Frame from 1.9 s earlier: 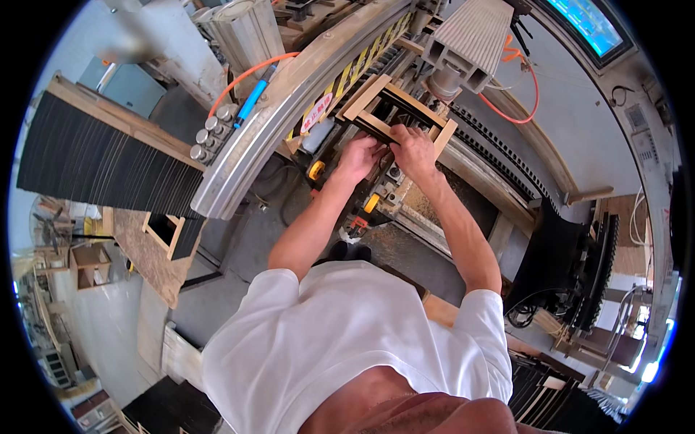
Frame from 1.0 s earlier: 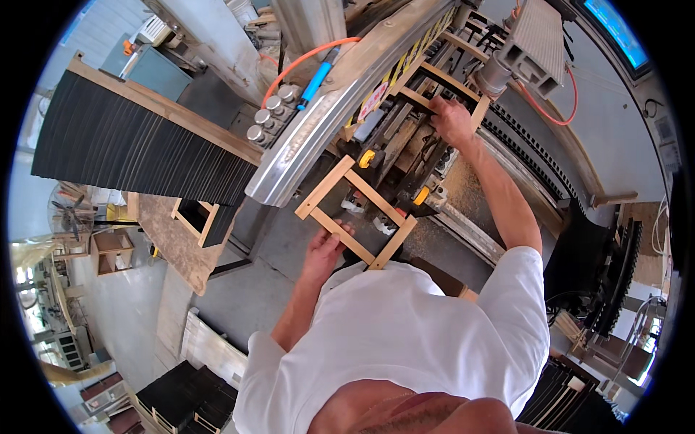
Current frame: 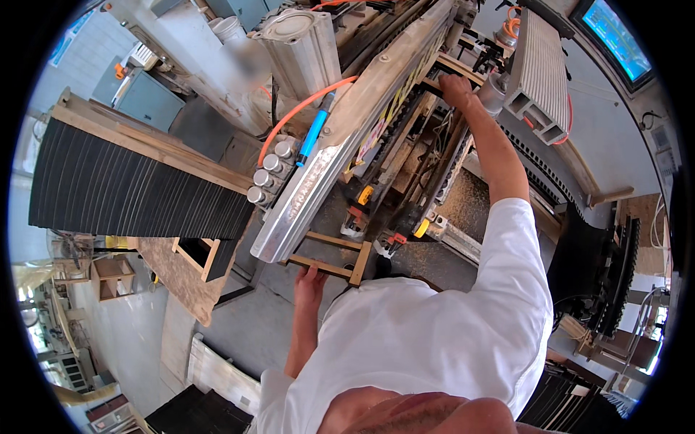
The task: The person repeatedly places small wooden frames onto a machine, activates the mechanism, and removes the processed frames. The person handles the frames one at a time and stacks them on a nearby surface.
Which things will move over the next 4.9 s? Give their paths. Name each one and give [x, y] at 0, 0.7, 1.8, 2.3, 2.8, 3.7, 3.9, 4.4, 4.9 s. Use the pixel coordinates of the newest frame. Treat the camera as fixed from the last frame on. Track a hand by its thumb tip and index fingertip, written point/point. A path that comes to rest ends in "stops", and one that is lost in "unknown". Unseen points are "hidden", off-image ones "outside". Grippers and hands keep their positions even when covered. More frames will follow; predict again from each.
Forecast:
small wooden frame with black edges: [328, 255] [338, 258] [321, 281] [223, 309] [183, 262] [194, 254] stops
small wooden frame with black edges: [451, 82] [449, 80] [451, 79] [451, 80] [455, 84] [461, 93] [461, 93] [461, 93] [455, 85]
small wooden frame with black edges: hidden hidden hidden hidden hidden [545, 431] [545, 431] [560, 417] [563, 336]
left hand: [313, 265]/[315, 261] [325, 267]/[327, 263] [322, 276]/[321, 271] [229, 301]/[228, 296] [187, 259]/[187, 257] [274, 294]/[272, 290] [325, 266]/[326, 265] [402, 210]/[404, 202] [443, 92]/[440, 102]
right hand: [447, 89]/[446, 89] [446, 97]/[445, 84] [449, 91]/[444, 79] [437, 80]/[444, 70] [396, 237]/[396, 235] [503, 328]/[512, 325] [560, 383]/[570, 385] [550, 416]/[555, 416] [533, 370]/[542, 368]

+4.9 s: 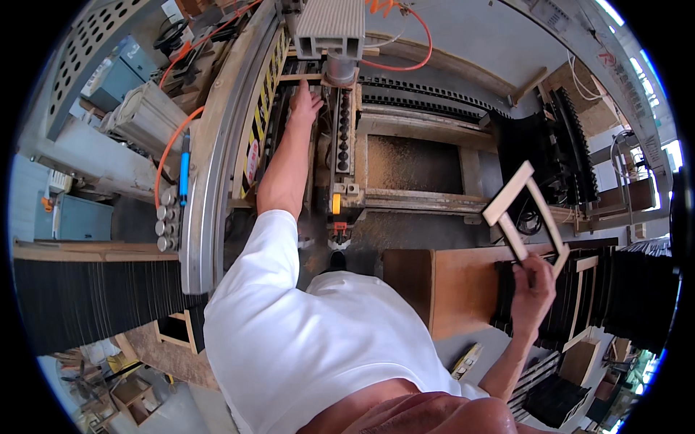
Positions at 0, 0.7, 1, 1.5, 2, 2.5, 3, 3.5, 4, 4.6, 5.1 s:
small wooden frame with black edges: [309, 67] [306, 119] [299, 126] [305, 193] [274, 257] [275, 259] [284, 250] [292, 276] [286, 289] [230, 353] [178, 334]
small wooden frame with black edges: [527, 220] [355, 121] [314, 120] [304, 103] [297, 77] [303, 65] [301, 65] [300, 70] [296, 70] [289, 88] hidden
left hand: [303, 79]/[309, 89] [306, 139]/[310, 136] [306, 151]/[309, 144] [292, 215]/[293, 204] [270, 279]/[273, 269] [269, 281]/[273, 274] [278, 270]/[282, 264] [291, 286]/[292, 282] [290, 296]/[289, 293] [238, 364]/[236, 360] [176, 350]/[175, 346]
right hand: [521, 269]/[528, 262] [371, 153]/[372, 146] [325, 147]/[323, 142] [312, 122]/[307, 113] [314, 89]/[308, 82] [312, 75]/[307, 74] [309, 78]/[303, 75] [308, 77]/[300, 69] [312, 74]/[301, 64] [278, 78]/[284, 66] [322, 246]/[320, 241]

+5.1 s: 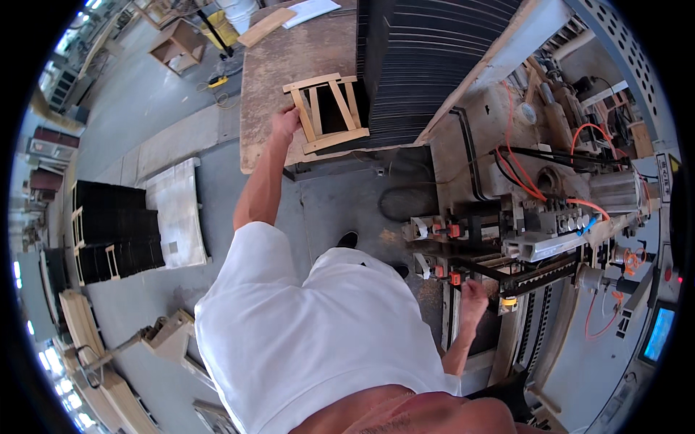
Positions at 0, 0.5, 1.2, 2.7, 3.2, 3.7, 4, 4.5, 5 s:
small wooden frame with black edges: hidden hidden hidden [587, 251] [574, 271] [554, 287] [530, 298] [499, 274] [460, 243]
small wooden frame with black edges: outside outside outside [518, 389] [564, 276] [568, 258] [566, 251] [580, 240] [582, 241]
left hand: [298, 108]/[300, 106] [341, 129]/[334, 109] [348, 136]/[344, 115] [574, 242]/[570, 242] [540, 268]/[545, 266] [523, 263]/[526, 260] [479, 280]/[484, 271] [447, 261]/[450, 253] [416, 234]/[418, 230]
right hand: [466, 285]/[469, 282] [421, 292]/[423, 290] [431, 342]/[437, 340] [495, 406]/[500, 406] [550, 293]/[552, 294] [554, 268]/[559, 268] [553, 258]/[559, 256] [571, 246]/[572, 244] [578, 242]/[578, 239]

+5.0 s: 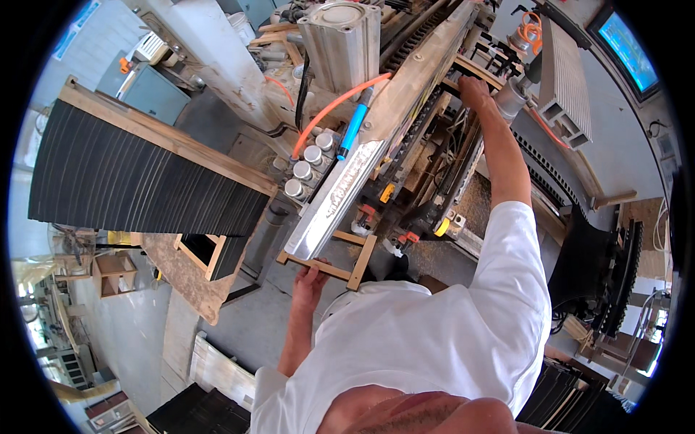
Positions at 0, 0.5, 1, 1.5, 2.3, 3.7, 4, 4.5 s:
small wooden frame with black edges: [329, 252] [346, 252] [346, 259] [306, 274] [204, 239] [199, 250] stops
small wooden frame with black edges: [554, 410] [554, 410] [554, 410] [554, 410] [554, 410] [554, 410] [557, 413] [575, 373]
left hand: [316, 267]/[318, 260] [340, 262]/[340, 257] [346, 262]/[344, 257] [309, 282]/[305, 277] [193, 252]/[192, 249] [346, 263]/[344, 253] [421, 211]/[421, 198] [461, 93]/[458, 102]
right hand: [466, 92]/[464, 89] [462, 96]/[461, 88] [464, 95]/[462, 78] [470, 95]/[468, 77] [399, 248]/[401, 243] [553, 373]/[562, 373] [546, 415]/[553, 415] [549, 394]/[557, 391]

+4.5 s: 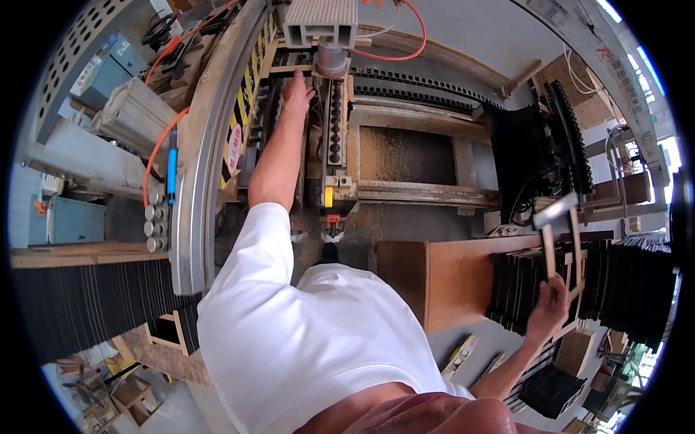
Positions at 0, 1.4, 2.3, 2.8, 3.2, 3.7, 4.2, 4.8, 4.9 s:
small wooden frame with black edges: [303, 60] [303, 181] [258, 280] [271, 253] [274, 256] [272, 279] [246, 323] [172, 335] [170, 327]
small wooden frame with black edges: [560, 252] [305, 92] [301, 60] [300, 58] [301, 54] [302, 58] [296, 55] hidden hidden
left hand: [298, 70]/[303, 79] [296, 210]/[292, 198] [257, 299]/[256, 291] [266, 275]/[268, 268] [274, 275]/[273, 269] [277, 288]/[274, 283] [250, 337]/[245, 333] [170, 354]/[168, 350] [166, 344]/[165, 342]
right hand: [546, 286]/[553, 280] [309, 112]/[305, 105] [307, 68]/[302, 67] [304, 67]/[302, 66] [313, 73]/[306, 66] [310, 69]/[300, 58] [307, 68]/[297, 56] [291, 137]/[295, 129] [303, 183]/[303, 178]

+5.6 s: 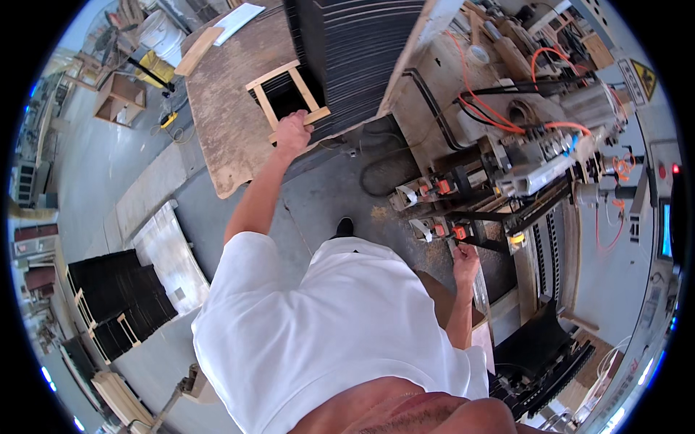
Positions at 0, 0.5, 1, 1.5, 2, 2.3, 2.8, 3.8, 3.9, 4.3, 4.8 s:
small wooden frame with black edges: hidden [571, 162] [571, 162] [571, 161] [559, 174] [552, 189] [527, 204] [431, 199] [428, 199] [429, 202] [439, 209]
small wooden frame with black edges: outside outside outside [519, 416] [556, 294] [562, 211] [557, 193] [567, 162] [569, 163] [568, 159] [566, 156]
left hand: [310, 127]/[305, 113] [357, 160]/[356, 149] [500, 222]/[502, 216] [560, 168]/[552, 170] [553, 172]/[548, 171] [534, 201]/[538, 198] [516, 200]/[518, 195] [404, 199]/[404, 195] [401, 200]/[401, 196] [408, 204]/[405, 201] [417, 208]/[416, 207]
right hand: [456, 249]/[459, 246] [511, 337]/[519, 336] [490, 432]/[494, 433] [515, 412]/[520, 413] [549, 306]/[555, 306] [555, 228]/[558, 227] [549, 202]/[554, 198] [563, 169]/[564, 163] [565, 168]/[566, 163] [563, 162]/[562, 161] [562, 160]/[561, 158]

